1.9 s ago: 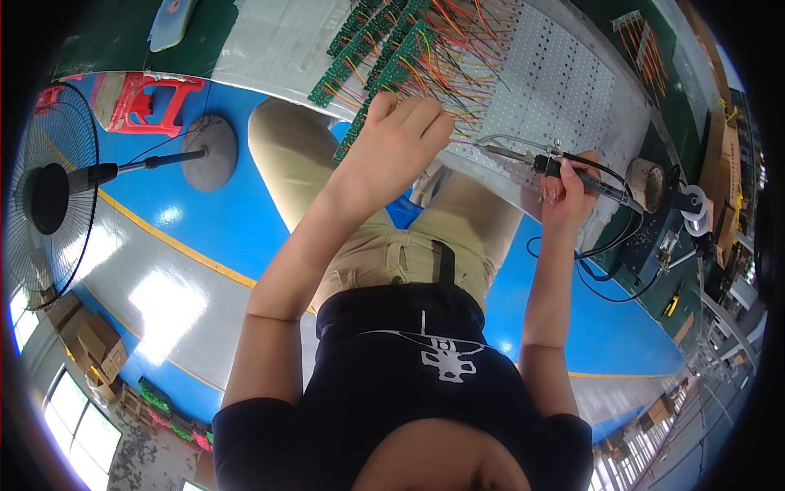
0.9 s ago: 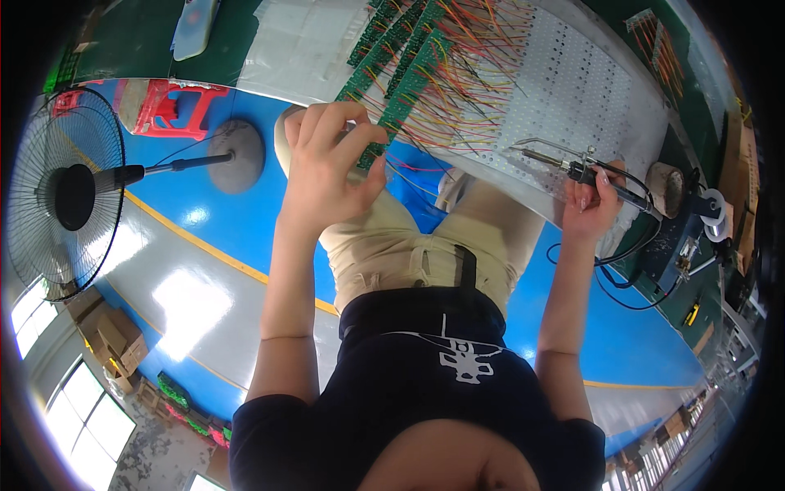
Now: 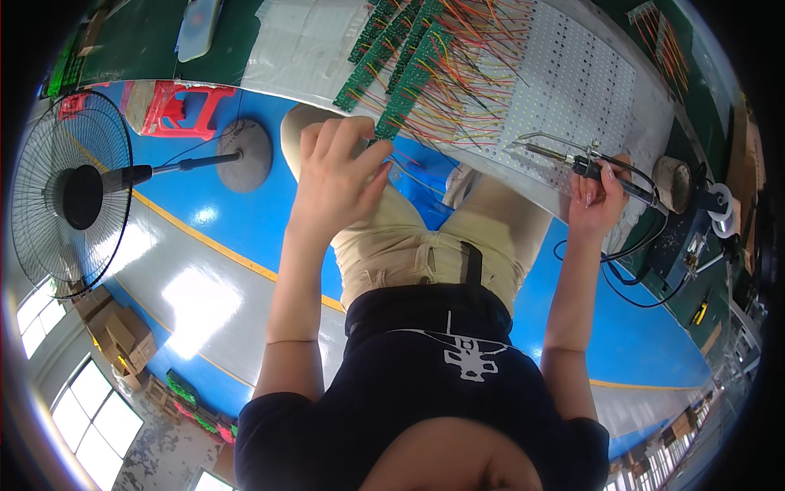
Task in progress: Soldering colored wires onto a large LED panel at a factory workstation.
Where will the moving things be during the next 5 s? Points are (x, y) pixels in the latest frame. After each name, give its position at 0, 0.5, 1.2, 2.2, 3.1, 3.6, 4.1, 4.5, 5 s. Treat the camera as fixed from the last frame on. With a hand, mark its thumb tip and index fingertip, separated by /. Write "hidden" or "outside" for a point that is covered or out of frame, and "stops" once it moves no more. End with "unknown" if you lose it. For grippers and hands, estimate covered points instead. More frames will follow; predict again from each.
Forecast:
soldering iron with solder feed tube: (587, 168) (588, 168) (648, 165) (576, 172) (567, 173) stops
left hand: (385, 167)/(387, 152) (397, 173)/(399, 162) (429, 195)/(425, 187) (453, 157)/(465, 149) (454, 163)/(466, 146) (455, 163)/(473, 142) (451, 168)/(475, 135) (446, 172)/(475, 135) (445, 171)/(472, 137)
right hand: (605, 166)/(605, 172) (606, 166)/(604, 171) (665, 182)/(648, 194) (590, 173)/(592, 173) (579, 174)/(583, 173) stops

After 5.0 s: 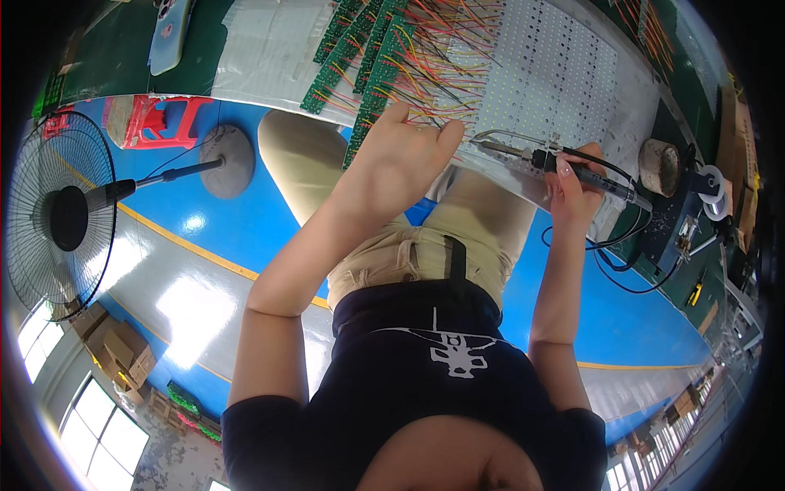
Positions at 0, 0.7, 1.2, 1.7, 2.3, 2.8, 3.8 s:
soldering iron with solder feed tube: (548, 162) (574, 157) (579, 156) (568, 162) (560, 163) (559, 165) (598, 165)
left hand: (421, 166)/(447, 129) (431, 159)/(448, 134) (436, 163)/(449, 148) (438, 153)/(446, 137) stops
right hand: (557, 160)/(565, 160) (594, 159)/(593, 165) (597, 158)/(599, 161) (584, 160)/(585, 162) (575, 161)/(577, 163) (571, 162)/(580, 163) (617, 167)/(611, 166)

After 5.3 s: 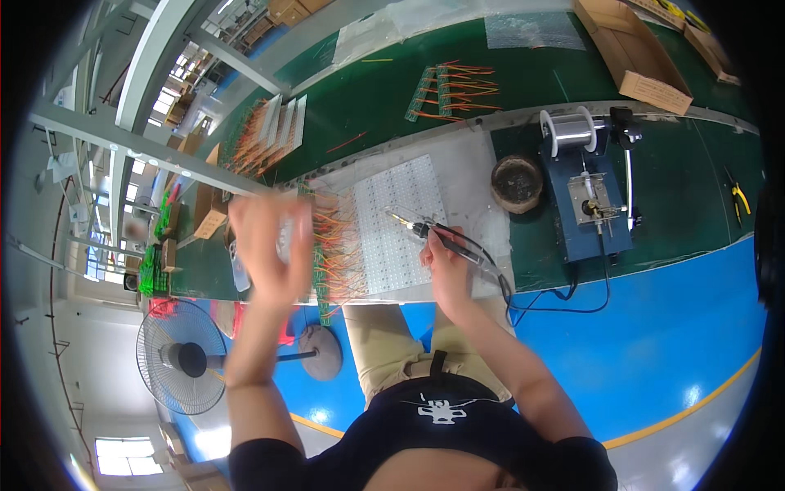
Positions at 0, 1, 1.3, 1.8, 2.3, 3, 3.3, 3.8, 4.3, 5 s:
soldering iron with solder feed tube: (439, 238) (454, 235) (460, 230) (459, 228) (456, 221) (432, 147) (429, 150) (424, 152) (423, 153) (418, 158)
green circuit board strip with colored wires: (418, 95) (419, 97) (377, 104) (330, 219) (321, 236) (322, 239) (324, 238) (327, 241) stops
left hand: (310, 220)/(305, 210) (411, 105)/(406, 113) (371, 116)/(365, 123) (329, 239)/(328, 243) (320, 253)/(319, 262) (323, 207)/(319, 200) (329, 207)/(323, 199) (330, 207)/(328, 201) (356, 201)/(353, 194) (361, 193)/(362, 192)
right hand: (426, 236)/(430, 238) (457, 238)/(453, 229) (466, 235)/(458, 224) (474, 235)/(463, 222) (472, 224)/(459, 220) (423, 142)/(428, 146) (427, 146)/(433, 147) (422, 149)/(428, 150) stops

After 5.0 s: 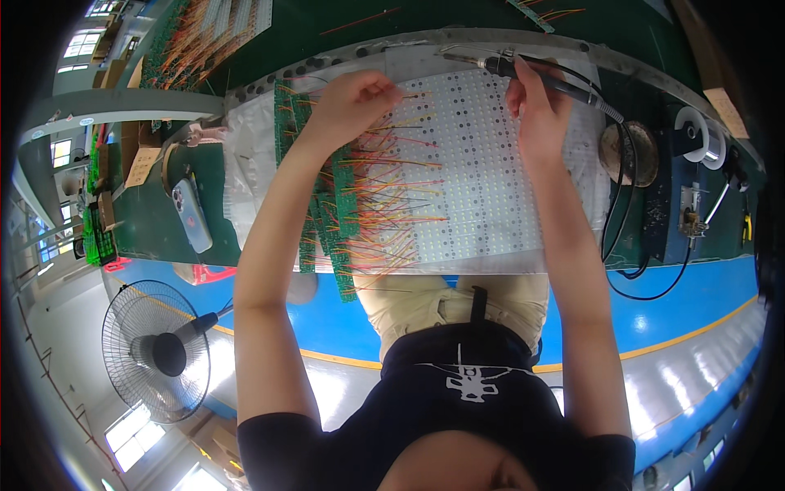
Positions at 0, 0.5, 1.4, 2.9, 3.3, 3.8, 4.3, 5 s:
soldering iron with solder feed tube: (515, 70) (502, 81) (497, 83) (494, 83) (495, 83) (499, 82) stops
right hand: (520, 64)/(521, 67) (503, 73)/(507, 80) (497, 76)/(500, 83) (494, 77)/(497, 84) (493, 77)/(499, 86) (500, 73)/(504, 82) unknown

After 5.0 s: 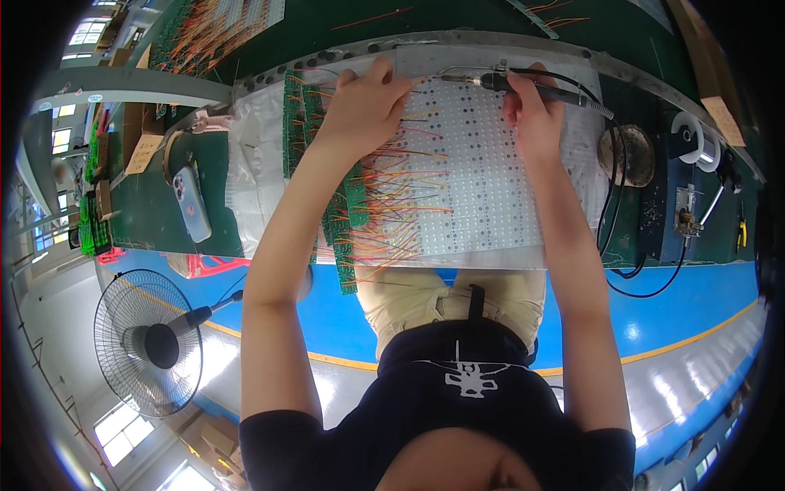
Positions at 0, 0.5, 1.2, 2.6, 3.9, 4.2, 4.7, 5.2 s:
green circuit board strip with colored wires: (355, 171) (355, 171) (355, 171) (355, 171) (355, 171) (355, 171) (354, 149) (361, 147)
left hand: (398, 100)/(404, 93) (386, 108)/(404, 91) (387, 106)/(402, 91) (385, 105)/(403, 90) (341, 95)/(332, 91) (338, 109)/(328, 109) (323, 88)/(317, 87) (345, 84)/(339, 75)

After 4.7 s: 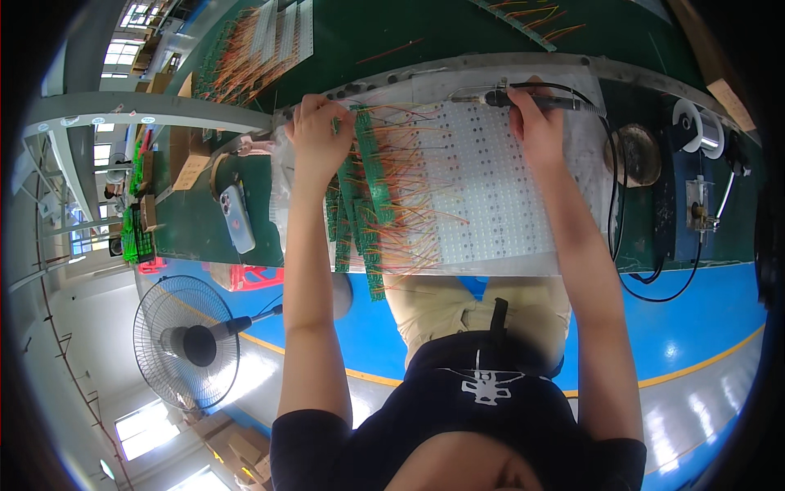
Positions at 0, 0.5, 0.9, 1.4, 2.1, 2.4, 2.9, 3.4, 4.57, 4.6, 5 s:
green circuit board strip with colored wires: (373, 169) (373, 166) (376, 194) stops
left hand: (351, 117)/(346, 116) (369, 113)/(363, 106) (405, 137)/(402, 123) (407, 128)/(408, 124) (413, 125)/(413, 121) (419, 123)/(411, 121) (418, 122)/(411, 119) (419, 123)/(412, 119) (421, 123)/(414, 119) (421, 123)/(414, 119) (411, 121)/(414, 113)

